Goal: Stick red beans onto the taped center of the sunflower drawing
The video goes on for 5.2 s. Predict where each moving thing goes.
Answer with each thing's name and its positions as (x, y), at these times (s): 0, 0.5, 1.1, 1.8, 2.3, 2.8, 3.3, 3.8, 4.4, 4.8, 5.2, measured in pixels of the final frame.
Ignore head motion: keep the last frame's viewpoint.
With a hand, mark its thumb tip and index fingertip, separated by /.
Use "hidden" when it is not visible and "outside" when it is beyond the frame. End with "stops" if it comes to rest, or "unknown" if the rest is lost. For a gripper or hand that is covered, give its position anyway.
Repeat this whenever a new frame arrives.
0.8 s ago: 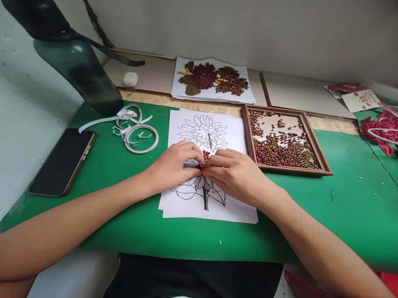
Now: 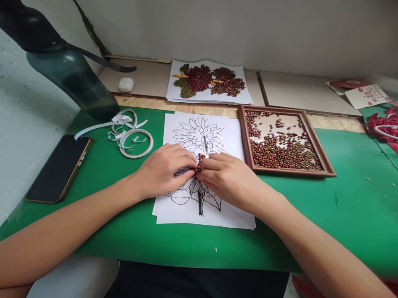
left hand: (192, 170)/(197, 169) (193, 166)/(193, 170) (192, 165)/(194, 169) (193, 167)/(195, 170) (193, 168)/(196, 170) (187, 163)/(194, 165) (190, 169)/(195, 167) (200, 224)/(214, 174) (200, 208)/(213, 168) (188, 177)/(196, 179) (189, 176)/(195, 176)
right hand: (200, 175)/(201, 181) (201, 176)/(199, 182) (201, 176)/(200, 182) (202, 176)/(198, 181) (201, 177)/(197, 180) (201, 175)/(199, 177) (205, 166)/(200, 166) (226, 142)/(220, 145) (228, 141)/(221, 143) (216, 156)/(210, 158) (207, 166)/(207, 170)

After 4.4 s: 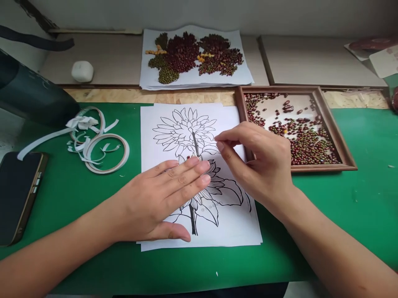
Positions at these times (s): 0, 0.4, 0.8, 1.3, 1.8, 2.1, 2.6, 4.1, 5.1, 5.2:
left hand: (192, 233)/(206, 179) (175, 193)/(186, 195) (177, 191)/(184, 190) (180, 188)/(192, 184) (181, 188)/(191, 183) (181, 188)/(190, 184) (182, 191)/(195, 180) (190, 222)/(207, 188) (192, 235)/(206, 180) (191, 238)/(207, 184)
right hand: (224, 143)/(214, 146) (209, 164)/(200, 166) (198, 175)/(199, 181) (201, 165)/(193, 165) (197, 172)/(192, 176) (196, 171)/(191, 175) (201, 164)/(195, 164) (198, 153)/(201, 165) (206, 148)/(210, 162) (208, 147)/(213, 162)

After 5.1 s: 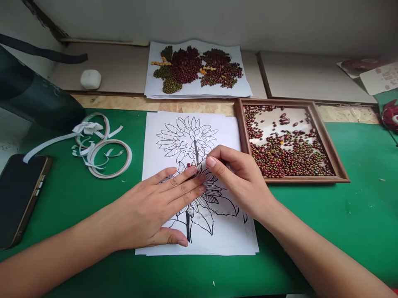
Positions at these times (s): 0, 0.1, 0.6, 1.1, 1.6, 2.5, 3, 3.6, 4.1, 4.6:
left hand: (189, 242)/(205, 188) (189, 246)/(206, 192) (165, 191)/(177, 187) (170, 195)/(179, 192) (176, 201)/(189, 195) (189, 250)/(206, 190) (194, 243)/(214, 198) (181, 217)/(198, 183) (148, 185)/(164, 151) (153, 166)/(172, 141)
right hand: (206, 158)/(210, 171) (208, 157)/(212, 171) (197, 178)/(203, 177) (194, 184)/(206, 183) (194, 182)/(205, 181) (324, 103)/(317, 115) (286, 140)/(293, 102) (278, 158)/(278, 148) (273, 129)/(276, 121) (272, 122)/(276, 110)

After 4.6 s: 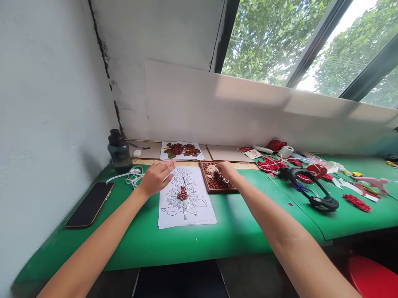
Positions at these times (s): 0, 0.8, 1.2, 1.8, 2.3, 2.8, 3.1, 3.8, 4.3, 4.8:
red bean: hidden (216, 170) (217, 172) (188, 177) (187, 184) (185, 185) (185, 180) (185, 182) (187, 185) (186, 187)
left hand: (173, 174)/(179, 165) (161, 171)/(161, 157) (164, 172)/(165, 157) (186, 187)/(191, 178) (186, 187)/(187, 185) (185, 186)/(186, 185) (184, 184)/(185, 183) (184, 186)/(185, 184) (178, 183)/(182, 183) (183, 185)/(182, 180)
right hand: (214, 169)/(214, 165) (215, 172)/(215, 168) (217, 176)/(216, 166) (197, 176)/(197, 163) (187, 185)/(190, 166) (186, 185)/(186, 167) (188, 182)/(190, 168) (186, 184)/(189, 169) (189, 188)/(187, 172) (190, 189)/(185, 175)

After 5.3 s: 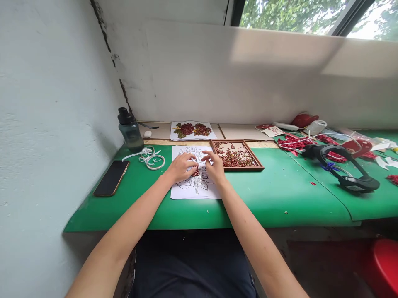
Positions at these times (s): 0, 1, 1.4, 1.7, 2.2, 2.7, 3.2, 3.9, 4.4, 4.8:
red bean: hidden hidden hidden (244, 151) (240, 147) (202, 170) (195, 179) (193, 181) stops
left hand: (195, 168)/(198, 167) (199, 173)/(200, 168) (199, 173)/(199, 167) (193, 163)/(195, 159) (188, 160)/(191, 157) (189, 160)/(193, 158) (188, 182)/(191, 182) (189, 186)/(195, 183) stops
right hand: (208, 162)/(201, 152) (214, 159)/(207, 152) (227, 152)/(224, 143) (241, 149)/(244, 146) (236, 148)/(239, 145) (208, 170)/(204, 171) (199, 181)/(195, 182) (196, 180)/(192, 183) stops

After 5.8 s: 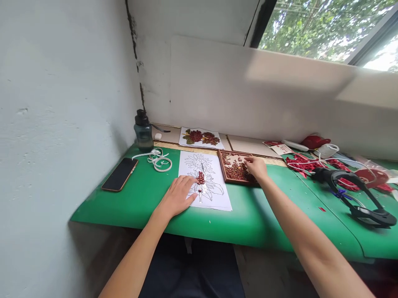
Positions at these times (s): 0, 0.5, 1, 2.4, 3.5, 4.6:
red bean: (245, 161) (245, 156) (207, 171) (203, 177) stops
left hand: (195, 192)/(199, 184) (191, 190)/(196, 184) (200, 169)/(202, 167) (198, 176)/(197, 175) (196, 174)/(204, 168) (198, 179)/(201, 177)
right hand: (243, 156)/(246, 154) (240, 155)/(241, 154) (207, 171)/(208, 169) (203, 179)/(201, 179) stops

